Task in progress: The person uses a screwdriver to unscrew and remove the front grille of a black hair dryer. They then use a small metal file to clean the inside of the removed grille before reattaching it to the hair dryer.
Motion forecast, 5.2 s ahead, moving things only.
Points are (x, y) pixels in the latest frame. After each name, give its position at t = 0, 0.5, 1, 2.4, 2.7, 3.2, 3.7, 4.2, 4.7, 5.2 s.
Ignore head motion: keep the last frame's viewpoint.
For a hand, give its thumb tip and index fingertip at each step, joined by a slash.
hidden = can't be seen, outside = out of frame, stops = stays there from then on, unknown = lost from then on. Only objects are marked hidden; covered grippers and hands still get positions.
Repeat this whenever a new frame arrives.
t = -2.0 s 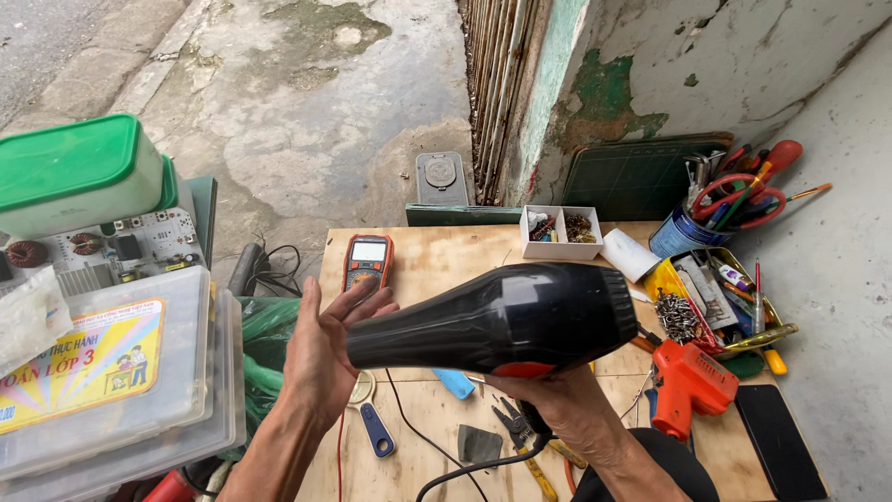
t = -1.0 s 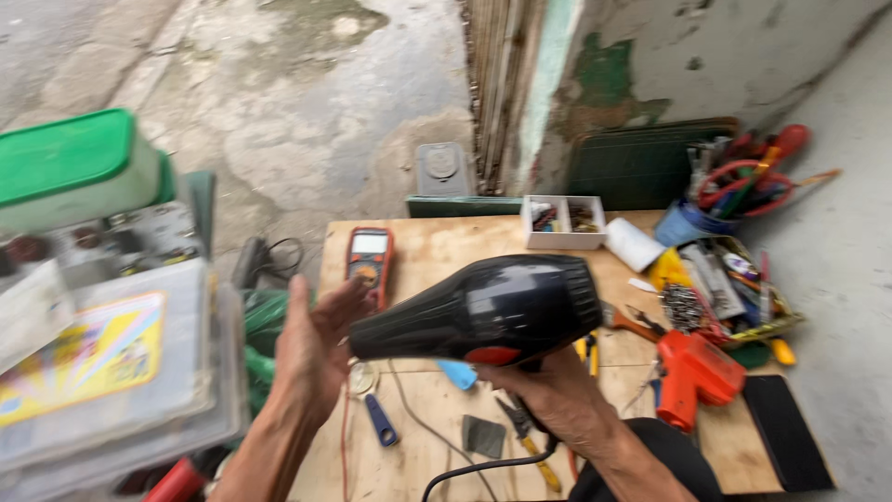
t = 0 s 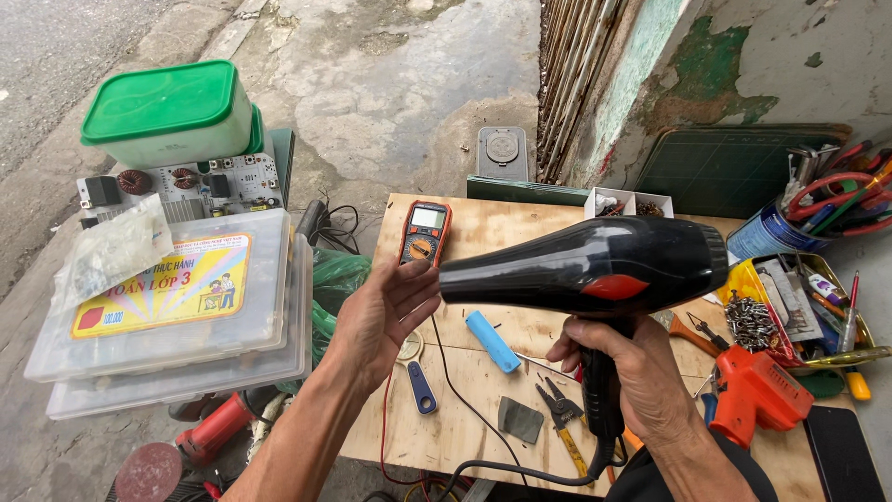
black hair dryer with red accent: (602, 268) (599, 272) (578, 279) (574, 272) (575, 273) (578, 271) (576, 270) (576, 273) (554, 282) (558, 281)
left hand: (393, 254)/(426, 267) (433, 276)/(423, 259) (393, 256)/(429, 258) (374, 241)/(424, 247) (371, 242)/(426, 250) (367, 246)/(422, 255) (363, 247)/(420, 256) (366, 247)/(422, 257) (373, 248)/(427, 258) (372, 253)/(430, 265)
right hand: (569, 326)/(559, 343) (570, 330)/(562, 347) (556, 336)/(549, 343) (549, 319)/(557, 351) (550, 320)/(558, 352) (552, 322)/(557, 340) (556, 324)/(556, 332) (549, 329)/(552, 328) (530, 338)/(533, 334) (541, 339)/(535, 346)

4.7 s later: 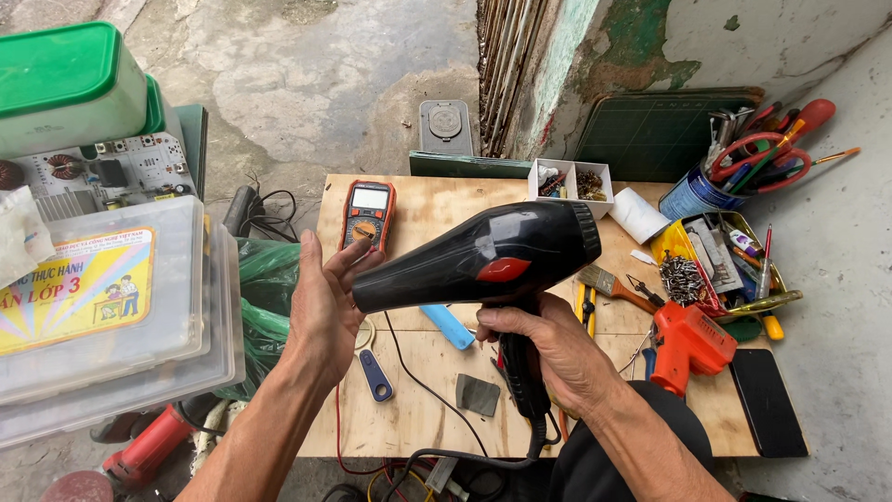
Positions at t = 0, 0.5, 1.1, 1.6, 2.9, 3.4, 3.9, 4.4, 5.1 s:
black hair dryer with red accent: (498, 255) (501, 253) (501, 251) (515, 237) (510, 239) (505, 243) (503, 243) (496, 246) (492, 241)
left hand: (302, 232)/(367, 240) (302, 239)/(370, 247) (307, 239)/(377, 244) (307, 237)/(376, 248) (291, 235)/(366, 238) (288, 233)/(359, 237) (282, 231)/(356, 237) (273, 234)/(346, 237) (274, 234)/(346, 238)
right hand: (476, 314)/(481, 309) (488, 314)/(483, 322) (486, 309)/(490, 329) (500, 291)/(493, 321) (500, 295)/(496, 321) (495, 300)/(489, 318) (492, 301)/(487, 311) (486, 302)/(481, 296) (486, 294)/(487, 324)

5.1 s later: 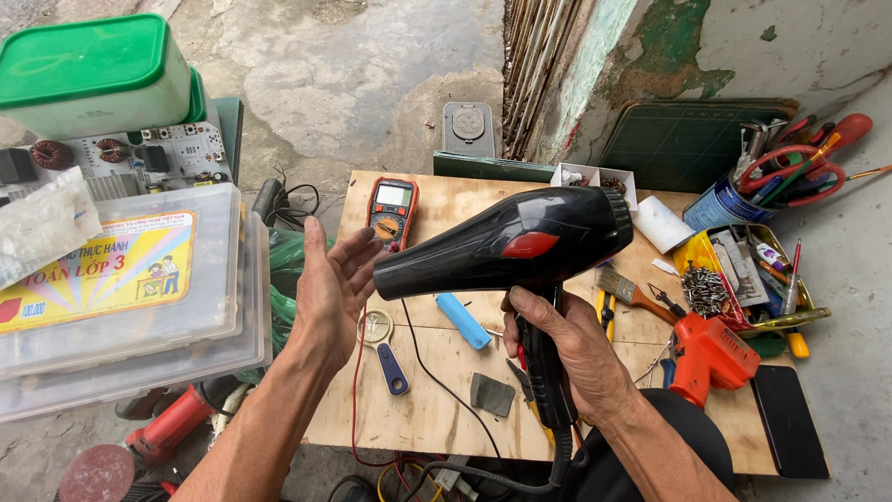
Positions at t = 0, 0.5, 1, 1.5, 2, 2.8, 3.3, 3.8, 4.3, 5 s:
black hair dryer with red accent: (520, 241) (524, 239) (531, 240) (573, 254) (546, 328) (571, 278) (560, 273) (495, 300) (465, 313) (467, 321)
left hand: (307, 224)/(373, 232) (333, 232)/(377, 242) (375, 266)/(369, 250) (354, 248)/(394, 263) (409, 318)/(400, 298) (340, 374)/(363, 337) (368, 406)/(354, 309) (480, 341)/(435, 290) (469, 342)/(419, 301) (483, 352)/(428, 310)
right hand: (512, 293)/(511, 323) (517, 291)/(507, 312) (525, 289)/(516, 318) (552, 315)/(561, 325) (555, 410)/(551, 416) (579, 345)/(558, 342) (583, 333)/(558, 328) (522, 357)/(510, 357) (496, 374)/(491, 365) (502, 367)/(506, 377)

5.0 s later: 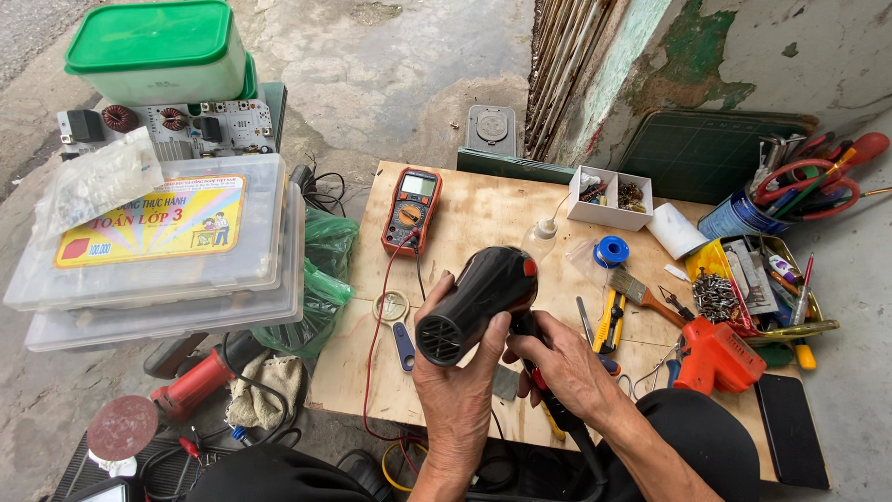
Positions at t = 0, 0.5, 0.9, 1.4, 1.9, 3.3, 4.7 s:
black hair dryer with red accent: (485, 296) (499, 307) (498, 310) (489, 317) (477, 319) (484, 322) (450, 303)
left hand: (499, 321)/(450, 282) (535, 332)/(483, 281) (532, 333)/(484, 283) (524, 334)/(471, 286) (504, 331)/(453, 288) (510, 349)/(462, 301) (462, 327)/(414, 291)
right hand: (514, 342)/(517, 354) (507, 335)/(508, 369) (507, 343)/(497, 369) (496, 342)/(505, 375) (501, 368)/(505, 382) (488, 372)/(496, 381) (495, 403)/(487, 332)

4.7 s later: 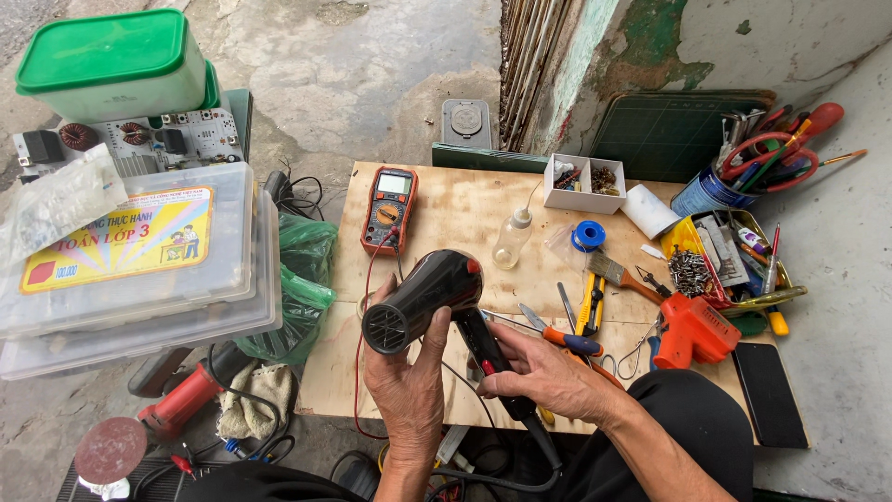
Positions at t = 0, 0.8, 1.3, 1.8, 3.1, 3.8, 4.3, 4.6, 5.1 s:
black hair dryer with red accent: (432, 293) (447, 299) (452, 303) (457, 305) (490, 285) (495, 280) (466, 283) (469, 279) (455, 277)
left hand: (444, 314)/(395, 283) (472, 325)/(421, 287) (476, 326)/(423, 289) (485, 329)/(436, 291) (315, 277)/(359, 278) (330, 299)/(369, 296) (346, 302)/(365, 301) (356, 295)/(369, 294) (344, 303)/(356, 310)
right hand: (481, 386)/(471, 319) (476, 376)/(455, 336) (480, 382)/(467, 356) (475, 381)/(473, 364) (489, 331)/(482, 333) (505, 322)/(492, 327) (482, 316)/(475, 339) (483, 314)/(472, 335) (480, 324)/(463, 366)

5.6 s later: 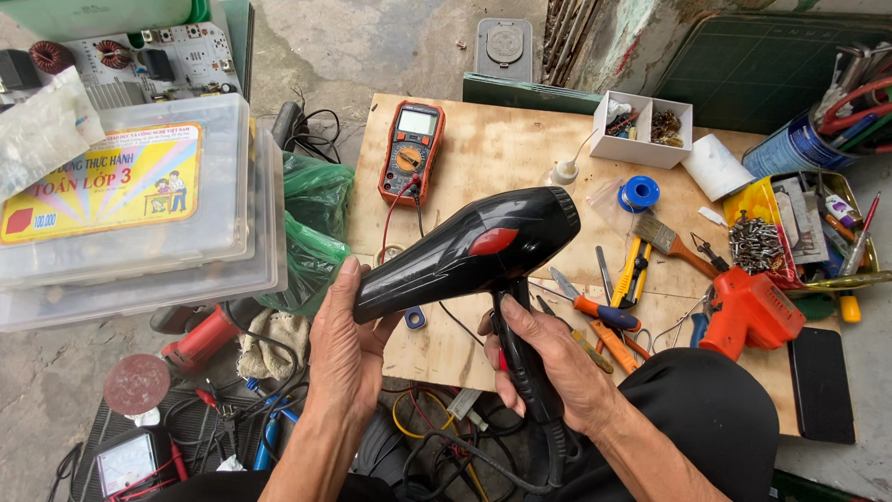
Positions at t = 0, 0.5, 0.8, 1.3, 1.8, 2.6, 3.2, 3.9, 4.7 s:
black hair dryer with red accent: (484, 244) (479, 247) (482, 247) (475, 252) (491, 243) (497, 255) (491, 255) (544, 265) (510, 282)
left hand: (349, 265)/(362, 274) (350, 267)/(357, 276) (322, 273)/(347, 276) (308, 288)/(349, 274) (312, 280)/(351, 272) (445, 310)/(449, 226) (444, 312)/(445, 228) (316, 273)/(352, 260) (338, 295)/(334, 295)
right hand: (507, 301)/(481, 336) (502, 302)/(480, 341) (504, 304)/(485, 339) (501, 312)/(480, 343) (514, 304)/(490, 341) (510, 313)/(488, 349) (504, 312)/(485, 368) (519, 320)/(509, 305) (492, 339)/(483, 351)

